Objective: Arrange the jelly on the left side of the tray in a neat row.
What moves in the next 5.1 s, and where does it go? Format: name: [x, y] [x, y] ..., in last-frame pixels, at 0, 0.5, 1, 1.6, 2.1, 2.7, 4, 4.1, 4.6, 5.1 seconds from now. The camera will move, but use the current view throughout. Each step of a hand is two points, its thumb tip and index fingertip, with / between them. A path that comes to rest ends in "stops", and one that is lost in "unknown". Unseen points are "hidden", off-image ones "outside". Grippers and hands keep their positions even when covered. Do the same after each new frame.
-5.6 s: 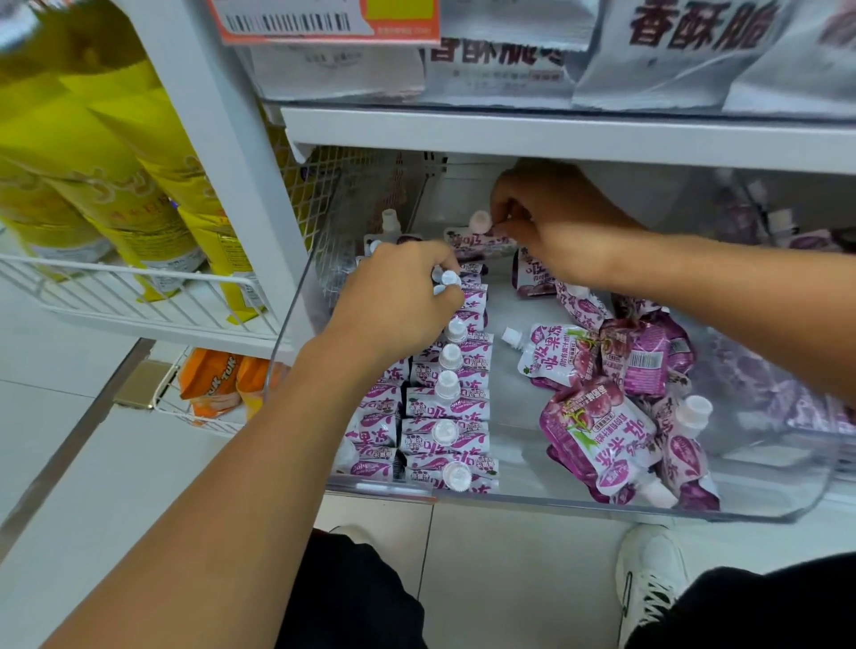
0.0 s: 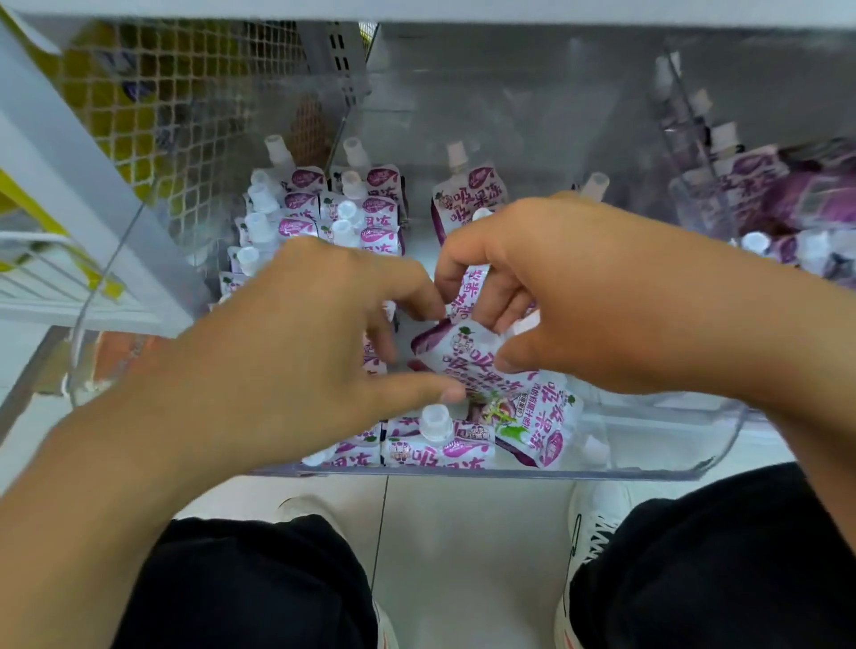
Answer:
purple and white jelly pouch: [468, 359] [456, 386] [448, 402] [447, 403] [433, 404] stops
purple and white jelly pouch: [534, 419] [534, 419] [526, 413] [536, 426] [465, 218] [444, 353] [433, 371] stops
purple and white jelly pouch: hidden hidden [517, 303] [517, 303] [527, 309] [539, 317] [350, 238] [389, 248] [443, 323] [450, 320]
purple and white jelly pouch: [468, 292] [468, 292] [468, 292] [468, 292] [468, 292] [468, 292] hidden hidden [480, 266] [492, 288]
purple and white jelly pouch: hidden hidden hidden hidden hidden hidden [570, 337] [565, 373] [532, 406] [532, 406]
left hand: [484, 376]/[453, 333] [444, 376]/[421, 374] [462, 379]/[451, 380] [457, 375]/[450, 384] [472, 276]/[465, 256] [445, 341]/[441, 327] [389, 243]/[379, 182] [429, 259]/[416, 208] [428, 312]/[427, 324] [482, 327]/[482, 305]
right hand: [489, 361]/[436, 307] [516, 384]/[509, 332] [537, 442]/[492, 358] [553, 399]/[541, 386] [503, 216]/[487, 222] [541, 338]/[552, 316] [568, 306]/[591, 293] [554, 381]/[576, 349] [501, 279]/[547, 265] [523, 302]/[475, 268]

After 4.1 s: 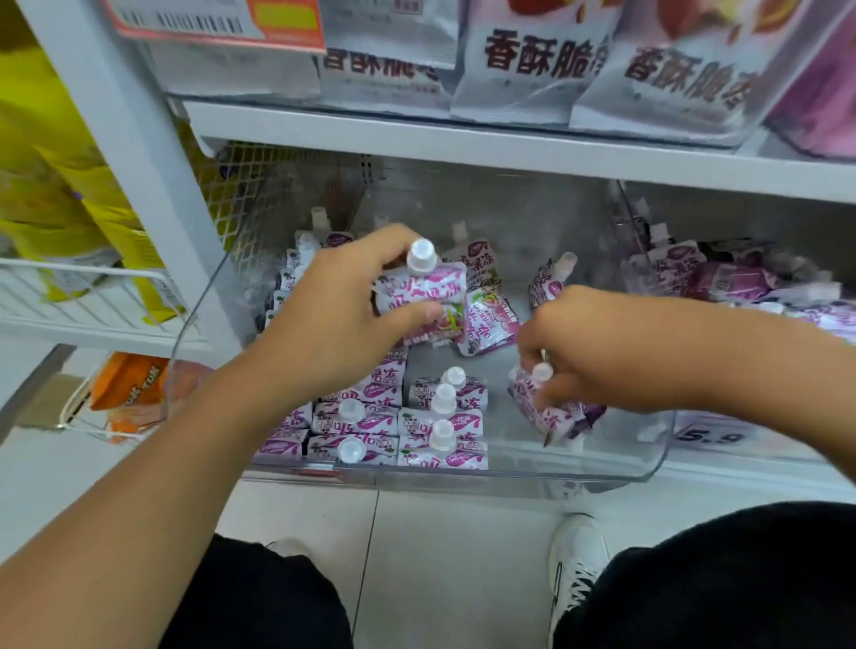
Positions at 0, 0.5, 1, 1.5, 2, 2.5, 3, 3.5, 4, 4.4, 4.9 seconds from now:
purple and white jelly pouch: [475, 262] [475, 262] [475, 262] [475, 262] [475, 262] [475, 262] [475, 262] [475, 269] [474, 276] [458, 278] [463, 283]
purple and white jelly pouch: [420, 297] [450, 359] [457, 356] [444, 364] stops
purple and white jelly pouch: hidden [482, 315] [486, 336] [443, 324] [449, 334] stops
purple and white jelly pouch: [546, 404] [519, 431] [519, 431] [519, 431] [519, 431] [530, 438] [548, 448] [463, 301] [456, 304] stops
purple and white jelly pouch: [548, 284] [548, 284] [548, 284] [548, 284] [548, 284] [548, 284] [548, 284] [548, 284] [548, 284] [548, 284] [547, 304]
left hand: [447, 307]/[439, 271] [439, 350]/[437, 359] [483, 362]/[480, 347] [433, 292]/[414, 286] [431, 316]/[414, 334] [429, 316]/[414, 332] [455, 324]/[451, 329] [452, 326]/[426, 320] [470, 281]/[435, 293] [468, 288]/[440, 266] [457, 259]/[447, 263]
right hand: [538, 405]/[554, 381] [497, 326]/[532, 317] [511, 348]/[472, 320] [457, 327]/[467, 312] [494, 347]/[491, 324] [460, 417]/[513, 408] [524, 419]/[535, 421] [473, 292]/[455, 276] [455, 259]/[480, 255] [461, 278]/[453, 262] [566, 328]/[545, 281]

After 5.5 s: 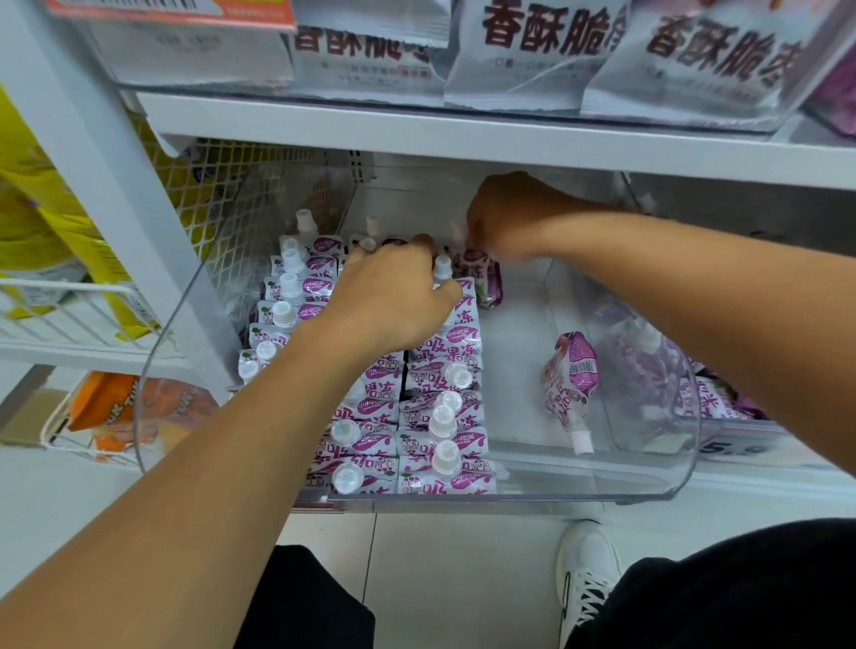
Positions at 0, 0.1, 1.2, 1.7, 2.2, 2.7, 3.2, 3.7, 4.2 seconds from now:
purple and white jelly pouch: [444, 440] [444, 440] [444, 440] [444, 440] [444, 440] [444, 440] [444, 440] [444, 440] [416, 443]
purple and white jelly pouch: [443, 408] [443, 408] [443, 408] [443, 408] [443, 408] [443, 408] [443, 408] [443, 408] [418, 414]
purple and white jelly pouch: [444, 376] [444, 376] [444, 376] [444, 376] [444, 376] [444, 376] [444, 376] [444, 376] [417, 385]
purple and white jelly pouch: [480, 274] [481, 273] [458, 273] [444, 275] stops
purple and white jelly pouch: [570, 377] [570, 377] [543, 345] [449, 242] [442, 257] stops
left hand: [452, 261]/[434, 267] [454, 264]/[438, 264] [452, 268]/[439, 265] [451, 264]/[429, 289] [385, 279]/[396, 262] [403, 300]/[406, 289] [396, 301]/[398, 285] [389, 352]/[393, 349] [396, 422]/[403, 369]
right hand: [471, 236]/[487, 245] [478, 243]/[484, 254] [535, 328]/[558, 324] [468, 218]/[463, 219] [460, 244]/[456, 251] [470, 228]/[460, 236] [444, 202]/[419, 256] [435, 390]/[427, 325] [393, 456]/[410, 383]

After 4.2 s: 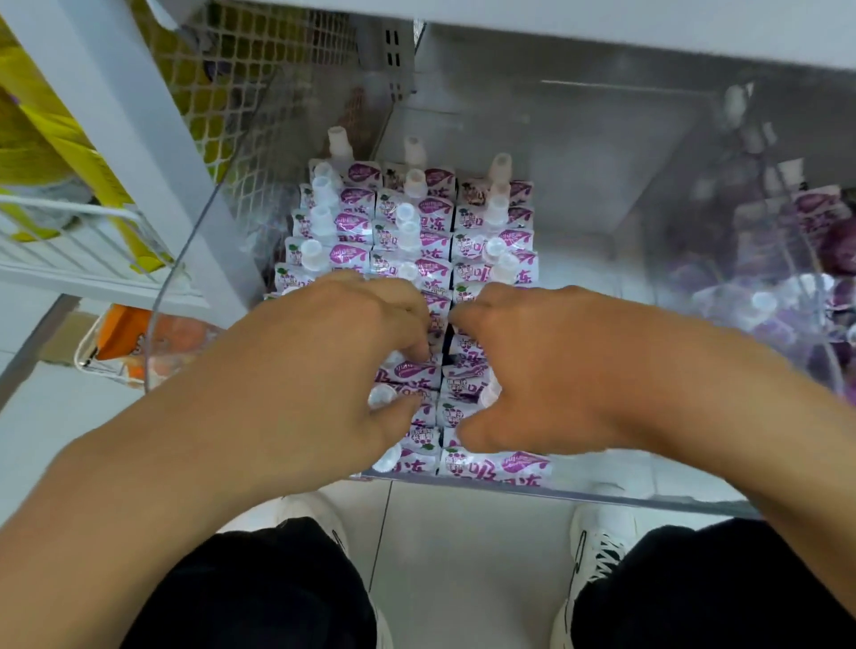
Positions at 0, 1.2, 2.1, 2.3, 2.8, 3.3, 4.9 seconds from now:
purple and white jelly pouch: [492, 245] [492, 245] [513, 255] [501, 255] [536, 258] [645, 258] [645, 258]
purple and white jelly pouch: [461, 415] [573, 424] stops
purple and white jelly pouch: [465, 383] [572, 389] stops
purple and white jelly pouch: [465, 349] [567, 351] stops
purple and white jelly pouch: hidden [520, 308] [578, 310] stops
purple and white jelly pouch: [495, 272] [507, 277] [561, 284] [572, 279] stops
purple and white jelly pouch: [494, 218] [494, 218] [510, 221] [484, 220] [515, 227] [547, 222] [616, 232]
purple and white jelly pouch: [496, 193] [496, 193] [504, 194] [478, 195] [514, 197] [551, 198] [618, 206]
left hand: [441, 392]/[452, 330] [476, 268]/[509, 305] [467, 251]/[523, 269] [456, 265]/[471, 277] [460, 223]/[463, 254] [517, 175]/[539, 218] unknown
right hand: [441, 435]/[455, 344] [572, 275]/[555, 283] [553, 219]/[537, 207] [501, 231]/[466, 176] [511, 256]/[521, 224] [646, 204]/[641, 219] [685, 159]/[669, 165]

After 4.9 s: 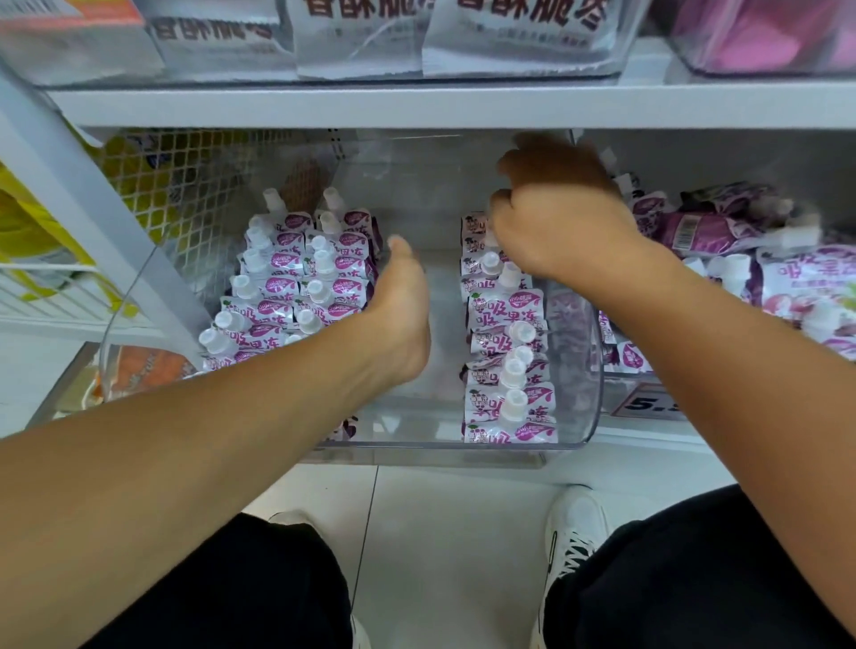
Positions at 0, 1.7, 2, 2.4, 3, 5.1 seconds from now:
purple and white jelly pouch: [511, 430] [525, 422] [527, 419] [515, 420] stops
purple and white jelly pouch: [510, 399] [523, 392] [524, 389] [516, 391] stops
purple and white jelly pouch: [508, 371] [522, 361] [523, 359] [517, 364] hidden hidden
purple and white jelly pouch: [477, 225] [482, 220] [483, 220] [489, 219] [497, 218] [497, 218]
purple and white jelly pouch: hidden hidden hidden [326, 416] [326, 416] [365, 414]
purple and white jelly pouch: hidden hidden hidden [341, 388] [341, 388] [384, 385]
purple and white jelly pouch: hidden hidden hidden hidden [296, 363] [377, 358]
purple and white jelly pouch: hidden hidden hidden hidden [297, 337] [369, 333]
right hand: [499, 185]/[507, 189] [509, 173]/[504, 197] [515, 174]/[507, 193] [449, 276]/[434, 263] [316, 331]/[319, 326] [356, 256]/[374, 296]

